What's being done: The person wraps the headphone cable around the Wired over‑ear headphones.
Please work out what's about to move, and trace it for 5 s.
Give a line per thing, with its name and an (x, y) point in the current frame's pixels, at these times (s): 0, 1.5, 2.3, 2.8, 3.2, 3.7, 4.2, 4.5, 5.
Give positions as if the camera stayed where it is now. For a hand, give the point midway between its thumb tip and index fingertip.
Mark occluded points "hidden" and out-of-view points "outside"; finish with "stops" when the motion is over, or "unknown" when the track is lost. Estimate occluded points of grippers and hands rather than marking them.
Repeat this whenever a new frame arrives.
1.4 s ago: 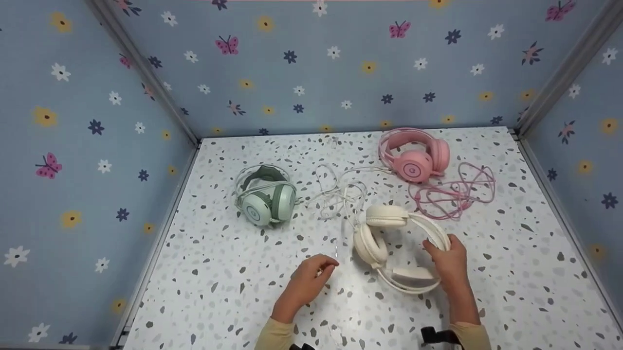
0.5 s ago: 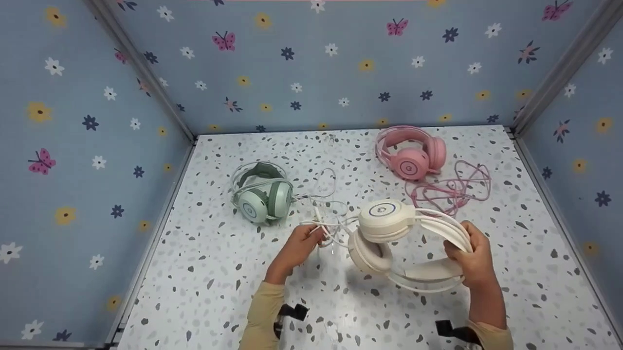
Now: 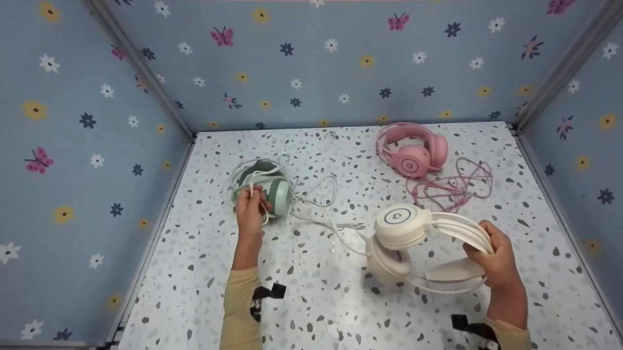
white over-ear headphones with cable: (421, 248) (407, 187) (424, 174) (437, 175) (432, 195) (412, 223) (394, 254) (402, 230) (411, 186)
left hand: (258, 185) (368, 247) (342, 261) (296, 244) (287, 187) (289, 137) (308, 146) (318, 183) (339, 229)
right hand: (458, 239) (437, 203) (456, 183) (466, 173) (453, 181) (426, 197) (417, 213) (426, 191) (447, 173)

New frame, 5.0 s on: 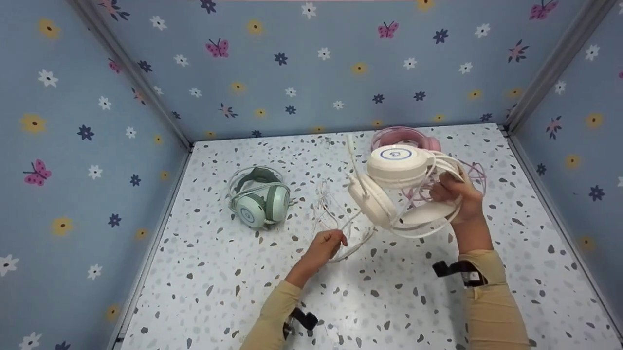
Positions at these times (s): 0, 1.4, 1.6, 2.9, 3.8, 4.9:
white over-ear headphones with cable: (405, 188) (442, 161) (433, 163) (395, 218) (418, 156) (453, 143)
left hand: (336, 233) (297, 242) (296, 210) (329, 175) (344, 243) (294, 250)
right hand: (439, 174) (470, 153) (459, 154) (422, 184) (450, 155) (488, 144)

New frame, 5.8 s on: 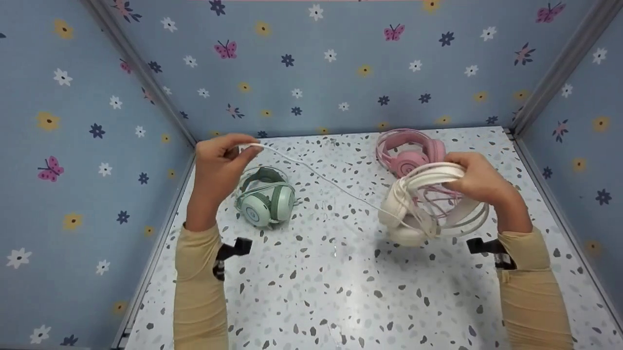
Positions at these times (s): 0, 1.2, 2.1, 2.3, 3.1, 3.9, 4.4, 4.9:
white over-ear headphones with cable: (428, 204) (419, 185) (424, 156) (430, 153) (443, 153) (392, 236) (379, 246) (362, 205)
left hand: (254, 143) (330, 212) (333, 244) (328, 250) (300, 245) (301, 166) (325, 187) (335, 205)
right hand: (435, 174) (450, 174) (459, 156) (467, 152) (475, 148) (406, 201) (404, 203) (400, 190)

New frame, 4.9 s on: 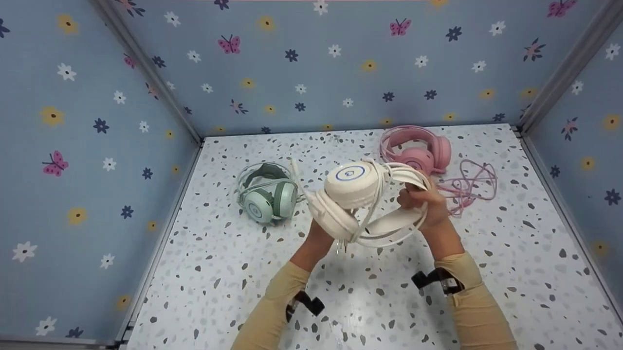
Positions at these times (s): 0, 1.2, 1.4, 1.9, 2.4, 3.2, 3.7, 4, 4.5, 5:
white over-ear headphones with cable: (365, 202) (364, 208) (361, 207) (346, 184) (342, 170) stops
left hand: (338, 202) (334, 213) (329, 210) (314, 186) (315, 175) (312, 180) (301, 260) (301, 269) (308, 260) (323, 260)
right hand: (404, 188) (392, 213) (386, 214) (392, 224) (379, 250) (381, 265) (403, 276) (404, 277) (402, 246) (388, 160)

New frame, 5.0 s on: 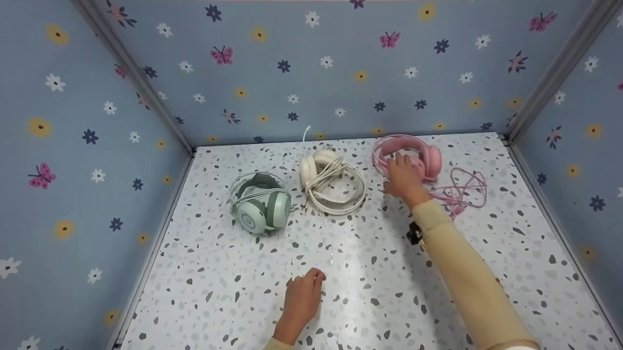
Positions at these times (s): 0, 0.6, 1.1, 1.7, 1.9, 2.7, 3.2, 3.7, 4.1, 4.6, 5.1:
pink over-ear headphones with cable: (408, 159) (407, 176) (415, 182) (424, 190) (423, 188) (411, 212) (412, 198) (405, 204) (400, 195) (386, 192) (390, 211)
left hand: (317, 271) (338, 286) (338, 292) (355, 273) (359, 267) (344, 274) (335, 261) (326, 244) (344, 241) (363, 256) (345, 251)

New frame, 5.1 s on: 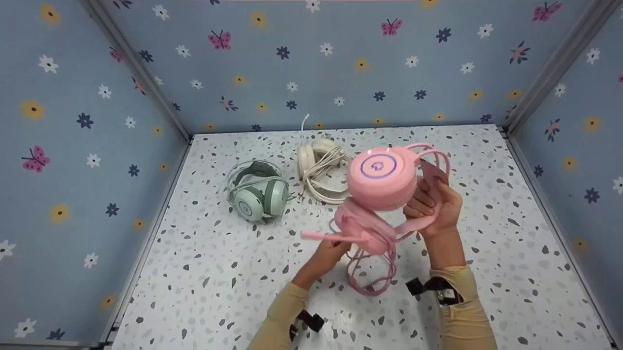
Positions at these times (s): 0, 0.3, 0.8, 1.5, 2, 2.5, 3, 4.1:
pink over-ear headphones with cable: (387, 199) (377, 223) (376, 225) (391, 191) (388, 174) (372, 185) (373, 184) (452, 131)
left hand: (342, 239) (322, 222) (311, 192) (308, 193) (354, 221) (357, 231) (351, 239) (337, 267)
right hand: (425, 183) (417, 185) (403, 191) (420, 169) (426, 167) (406, 181) (413, 179) (496, 157)

